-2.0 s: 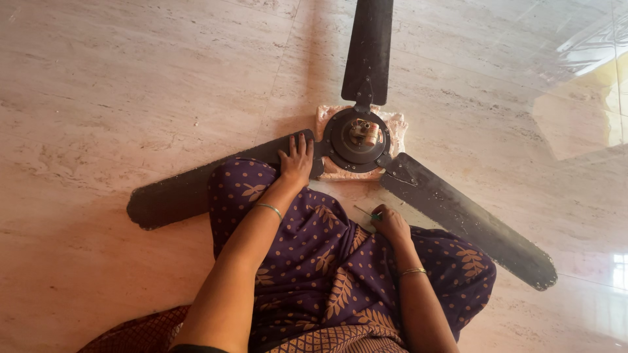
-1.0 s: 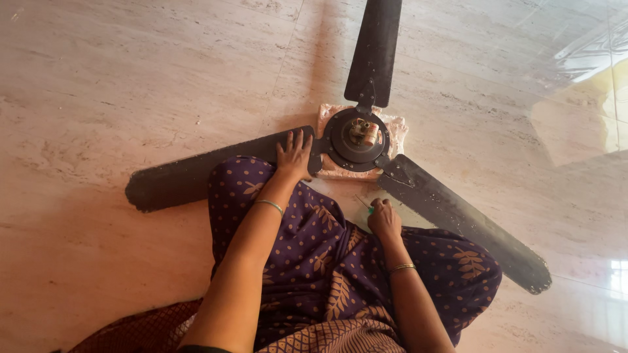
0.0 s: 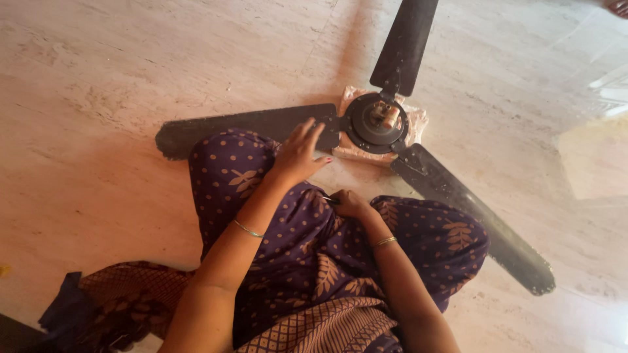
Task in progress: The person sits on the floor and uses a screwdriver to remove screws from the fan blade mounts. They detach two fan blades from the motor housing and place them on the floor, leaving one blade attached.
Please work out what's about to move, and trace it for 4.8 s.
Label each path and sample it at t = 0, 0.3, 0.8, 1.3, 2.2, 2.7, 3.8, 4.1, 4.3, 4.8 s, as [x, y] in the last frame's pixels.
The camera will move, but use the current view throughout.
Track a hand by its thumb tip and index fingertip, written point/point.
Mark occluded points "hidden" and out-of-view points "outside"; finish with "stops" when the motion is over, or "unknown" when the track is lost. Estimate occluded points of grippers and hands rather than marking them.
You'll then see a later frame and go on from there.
green-handled screwdriver: [332, 200] [337, 203] [346, 208] [357, 197] stops
dark cone-shaped fan canopy: hidden hidden hidden hidden [482, 280] [490, 324] [383, 123] [378, 126] stops
left hand: [330, 162]/[320, 123] [349, 183]/[346, 140] [322, 184]/[318, 156] [327, 193]/[325, 167] [322, 194]/[320, 169] [323, 197]/[321, 171] [333, 184]/[334, 160] stops
right hand: [328, 203]/[329, 198] [328, 212]/[328, 210] [344, 212]/[348, 207] [468, 231]/[482, 224] [467, 261]/[493, 277] [490, 315]/[518, 331] [383, 122]/[404, 111] [376, 127]/[396, 117] stops

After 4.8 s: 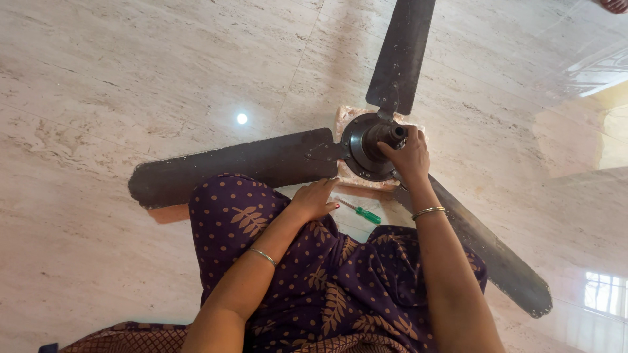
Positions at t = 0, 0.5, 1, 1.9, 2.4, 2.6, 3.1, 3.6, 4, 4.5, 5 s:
dark cone-shaped fan canopy: [384, 140] [384, 141] [386, 143] [386, 143] [386, 143] [386, 143] [386, 143] [385, 142] [385, 142] [491, 201] [503, 330]
left hand: [337, 206]/[336, 177] [335, 204]/[332, 179] [328, 214]/[326, 188] [318, 222]/[314, 213] [326, 218]/[322, 206] [326, 220]/[323, 206] [331, 221]/[326, 207] [332, 217]/[327, 204] [334, 215]/[329, 203] [334, 219]/[330, 204] [331, 223]/[328, 206]
right hand: [379, 146]/[403, 130] [379, 146]/[413, 123] [340, 230]/[344, 228] [338, 233]/[345, 231] [341, 227]/[345, 224] [351, 214]/[354, 209] [373, 193]/[378, 187] [388, 141]/[413, 119] [388, 141]/[408, 119] [515, 216]/[536, 212] [515, 329]/[537, 332]

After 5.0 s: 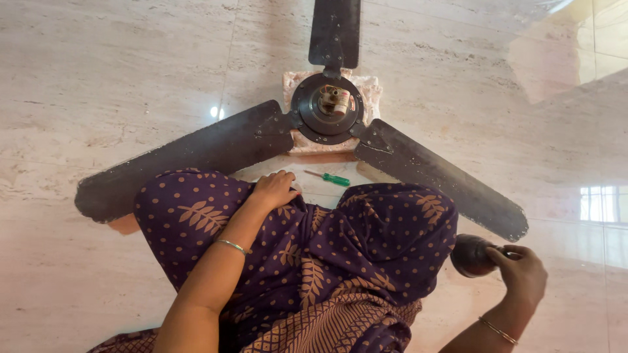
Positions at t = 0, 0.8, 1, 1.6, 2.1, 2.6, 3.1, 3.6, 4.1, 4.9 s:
green-handled screwdriver: [329, 177] [329, 177] [329, 178] [340, 154] [322, 118] [317, 114] [310, 115] [308, 113] [311, 114] [305, 111]
dark cone-shaped fan canopy: [477, 256] [463, 262] [463, 262] [463, 262] [463, 262] [463, 262] [463, 262] hidden hidden hidden
left hand: [298, 193]/[292, 178] [296, 184]/[289, 168] [271, 158]/[259, 140] [263, 161]/[245, 109] stops
right hand: [487, 252]/[509, 250] [434, 186]/[441, 181] [339, 184]/[344, 176] [333, 159]/[337, 149] [315, 120]/[318, 108] [306, 114]/[311, 99] [296, 106]/[306, 103] [294, 110]/[297, 106] [305, 111]/[293, 98] [294, 114]/[284, 102]

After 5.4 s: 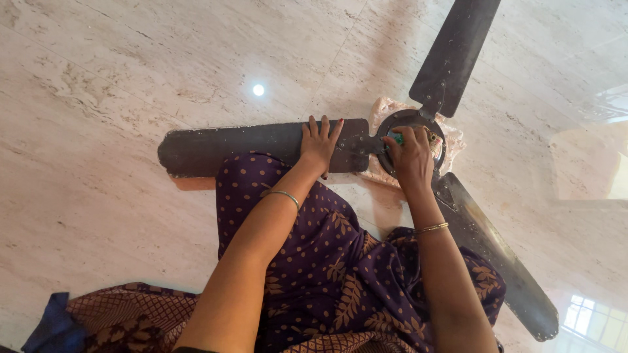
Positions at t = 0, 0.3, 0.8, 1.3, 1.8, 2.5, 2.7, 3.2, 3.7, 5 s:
right hand: [385, 138]/[397, 132] [387, 138]/[399, 131] [388, 140]/[403, 123] [403, 138]/[408, 119] [404, 139]/[415, 116] [399, 144]/[408, 127] [401, 142]/[403, 128] [403, 144]/[402, 128] [407, 139]/[410, 122] [394, 125]/[406, 119]

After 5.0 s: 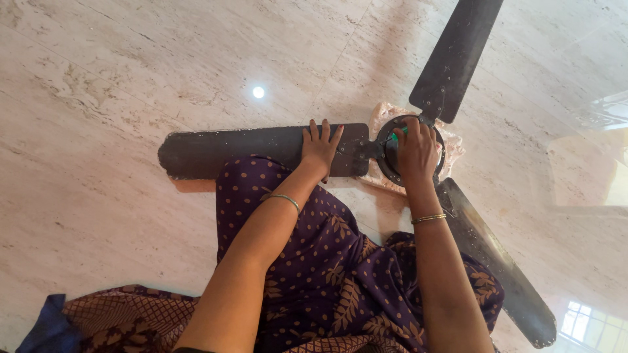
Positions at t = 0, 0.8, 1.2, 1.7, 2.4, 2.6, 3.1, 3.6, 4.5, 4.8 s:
right hand: [394, 130]/[406, 123] [394, 136]/[405, 129] [398, 134]/[408, 125] [386, 134]/[397, 129] [400, 133]/[410, 122] [400, 133]/[410, 121] [399, 132]/[409, 122] [398, 133]/[407, 122] [391, 132]/[401, 123] [396, 135]/[399, 112]

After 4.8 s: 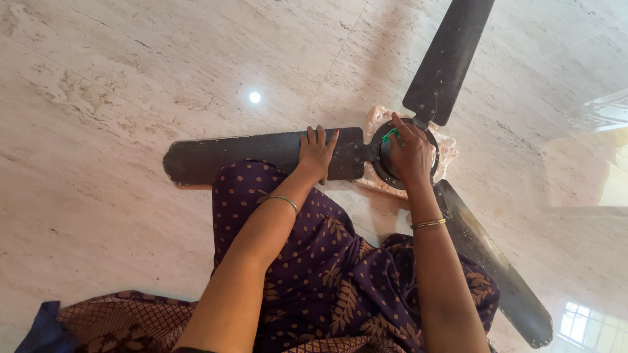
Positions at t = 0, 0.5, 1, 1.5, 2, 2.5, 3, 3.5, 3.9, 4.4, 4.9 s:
green-handled screwdriver: [390, 137] [390, 138] [391, 140] [390, 139] [390, 138] [391, 140] [391, 141] [394, 140] [403, 137] [374, 147] [369, 150]
right hand: [390, 135]/[393, 113] [393, 132]/[394, 113] [394, 138]/[394, 115] [389, 136]/[388, 115] [394, 136]/[387, 114] [399, 142]/[385, 126] [391, 142]/[393, 116] [388, 140]/[402, 119] [400, 137]/[398, 134] [378, 148]/[382, 148] [377, 149]/[375, 147]

